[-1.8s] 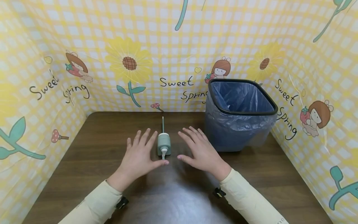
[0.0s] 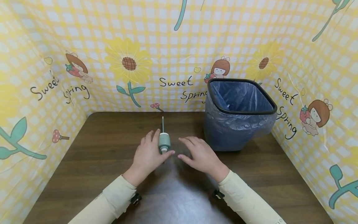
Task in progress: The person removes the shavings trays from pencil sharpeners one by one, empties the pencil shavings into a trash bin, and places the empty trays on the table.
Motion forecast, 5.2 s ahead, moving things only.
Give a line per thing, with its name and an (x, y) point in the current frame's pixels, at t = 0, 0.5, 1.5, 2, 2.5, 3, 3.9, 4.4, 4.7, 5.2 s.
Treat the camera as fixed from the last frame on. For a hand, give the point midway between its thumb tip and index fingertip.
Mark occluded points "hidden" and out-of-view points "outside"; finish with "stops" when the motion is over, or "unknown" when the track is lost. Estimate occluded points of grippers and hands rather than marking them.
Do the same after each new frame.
green pencil sharpener with pencil: (164, 142) (164, 142) (165, 141) (166, 140) (166, 140) (166, 140) (165, 138) (162, 137) (161, 137) (158, 138)
left hand: (161, 140) (161, 138) (160, 137) (160, 138) (161, 141) (161, 141) (159, 139) (156, 138) (155, 137) (152, 137)

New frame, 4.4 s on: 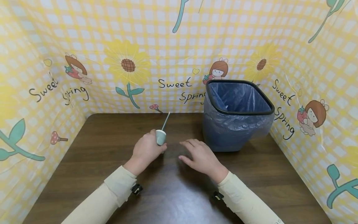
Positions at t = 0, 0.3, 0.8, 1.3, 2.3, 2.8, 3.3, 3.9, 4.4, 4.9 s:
green pencil sharpener with pencil: (161, 138) (160, 138) (157, 139) (156, 140) (157, 143) (158, 145) (160, 146) (161, 147) stops
left hand: (155, 139) (154, 138) (151, 137) (150, 139) (153, 142) (154, 143) (156, 145) (158, 146) stops
right hand: (174, 149) (172, 149) (171, 149) (171, 149) (170, 149) (169, 151) (169, 151) (167, 153) stops

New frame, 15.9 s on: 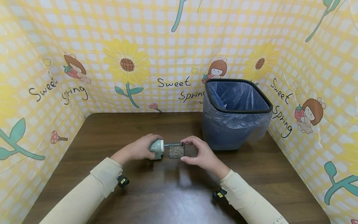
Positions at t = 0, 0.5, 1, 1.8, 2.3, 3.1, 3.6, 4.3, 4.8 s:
translucent shavings tray: (177, 151) (177, 151) (179, 150) (181, 147) (183, 146) (184, 140) (184, 135) (184, 130) (184, 123)
right hand: (176, 150) (176, 150) (177, 149) (180, 146) (181, 144) (183, 138) (183, 135) (183, 129) (184, 122)

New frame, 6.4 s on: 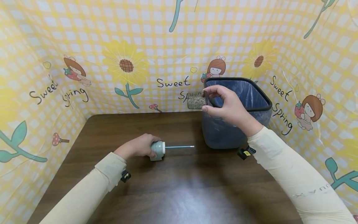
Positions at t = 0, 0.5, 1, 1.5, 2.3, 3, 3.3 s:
translucent shavings tray: (197, 101) (202, 95) (206, 91) (212, 88) (221, 84) (228, 83) (230, 82)
right hand: (197, 100) (202, 94) (206, 90) (212, 88) (221, 85) (227, 82) (229, 83)

